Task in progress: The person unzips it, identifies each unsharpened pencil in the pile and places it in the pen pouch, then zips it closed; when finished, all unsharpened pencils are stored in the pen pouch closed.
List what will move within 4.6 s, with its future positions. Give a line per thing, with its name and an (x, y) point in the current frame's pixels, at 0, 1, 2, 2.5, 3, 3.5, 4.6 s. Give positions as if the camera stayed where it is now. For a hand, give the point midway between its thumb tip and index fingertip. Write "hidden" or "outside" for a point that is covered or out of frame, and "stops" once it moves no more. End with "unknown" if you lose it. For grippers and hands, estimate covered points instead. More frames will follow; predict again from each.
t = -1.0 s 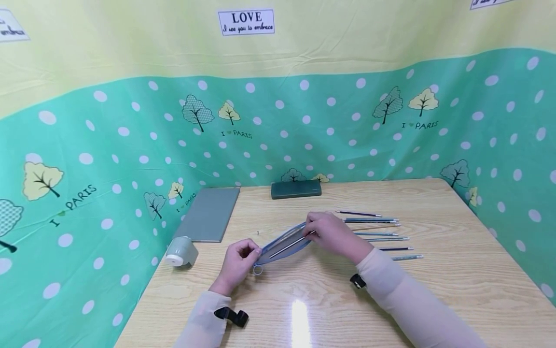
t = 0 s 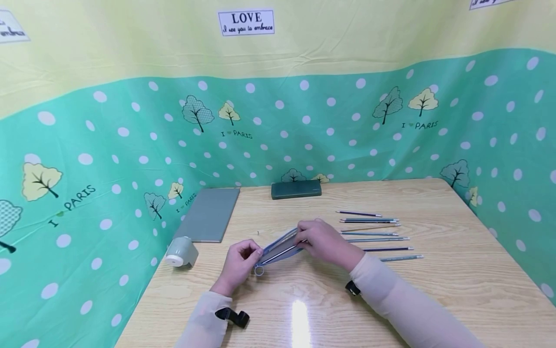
right hand: (293, 249) (295, 243) (319, 213) (344, 195) (361, 198) (369, 210) (369, 229)

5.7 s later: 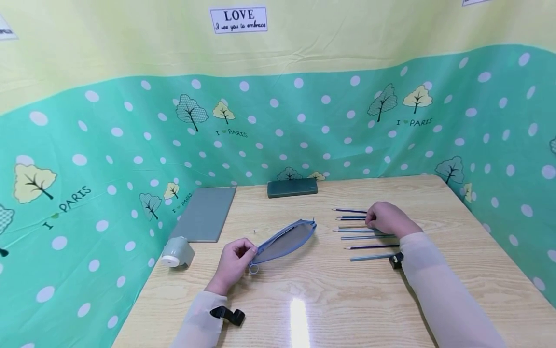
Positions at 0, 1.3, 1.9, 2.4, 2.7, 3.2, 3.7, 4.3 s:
yellow pencil: (362, 226) (341, 209) (329, 215) (320, 221) (315, 224) (304, 234) (292, 235) (285, 246)
right hand: (367, 226) (344, 210) (331, 216) (323, 221) (319, 225) (309, 231) (296, 232) (289, 242)

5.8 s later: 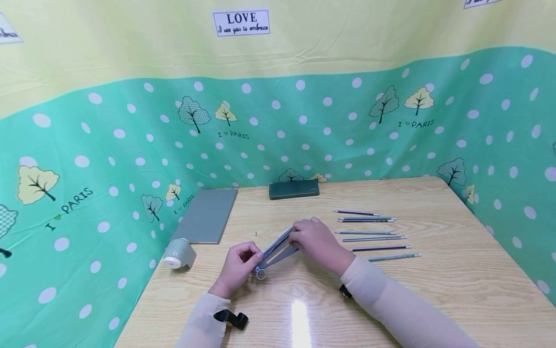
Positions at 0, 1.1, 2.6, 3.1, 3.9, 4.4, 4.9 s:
right hand: (288, 247) (290, 243) (339, 240) (356, 236) (370, 236) stops

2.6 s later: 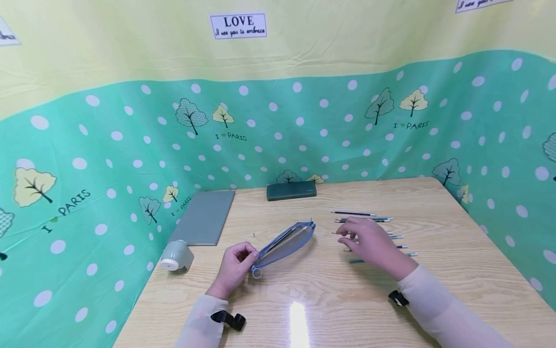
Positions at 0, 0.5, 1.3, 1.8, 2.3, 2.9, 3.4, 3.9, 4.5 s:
blue pencil: (396, 238) (396, 238) (396, 238) (396, 238) (396, 238) (366, 235) (366, 233) (363, 229) (355, 222)
right hand: (336, 240) (353, 236) (366, 236) (371, 237) (371, 236) (370, 239) (370, 241) (369, 236) (361, 228)

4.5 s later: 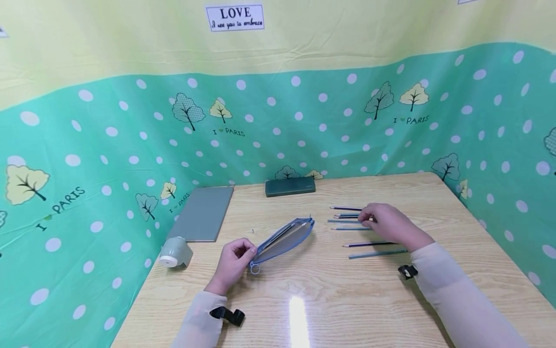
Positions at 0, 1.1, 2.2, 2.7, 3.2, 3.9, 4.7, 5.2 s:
blue pencil: (356, 221) (332, 228) (289, 251) (283, 249) (276, 250) hidden hidden hidden
right hand: (360, 225) (335, 227) (291, 246) (286, 244) (283, 243) (283, 243) (304, 237) (328, 238)

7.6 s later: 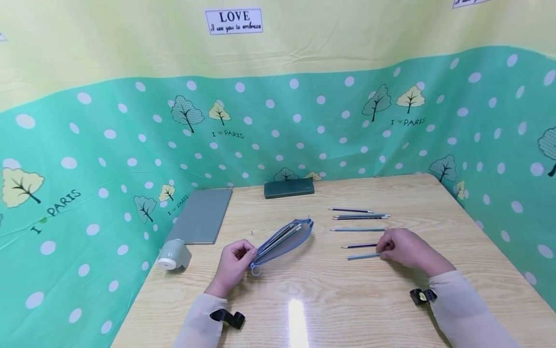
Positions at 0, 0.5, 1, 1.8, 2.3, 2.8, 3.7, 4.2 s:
light teal pencil: (380, 255) (379, 256) (376, 253) (368, 235) (339, 224) (313, 227) (286, 247) (286, 247)
right hand: (378, 257) (379, 259) (375, 255) (365, 237) (342, 225) (319, 227) (290, 244) (288, 246)

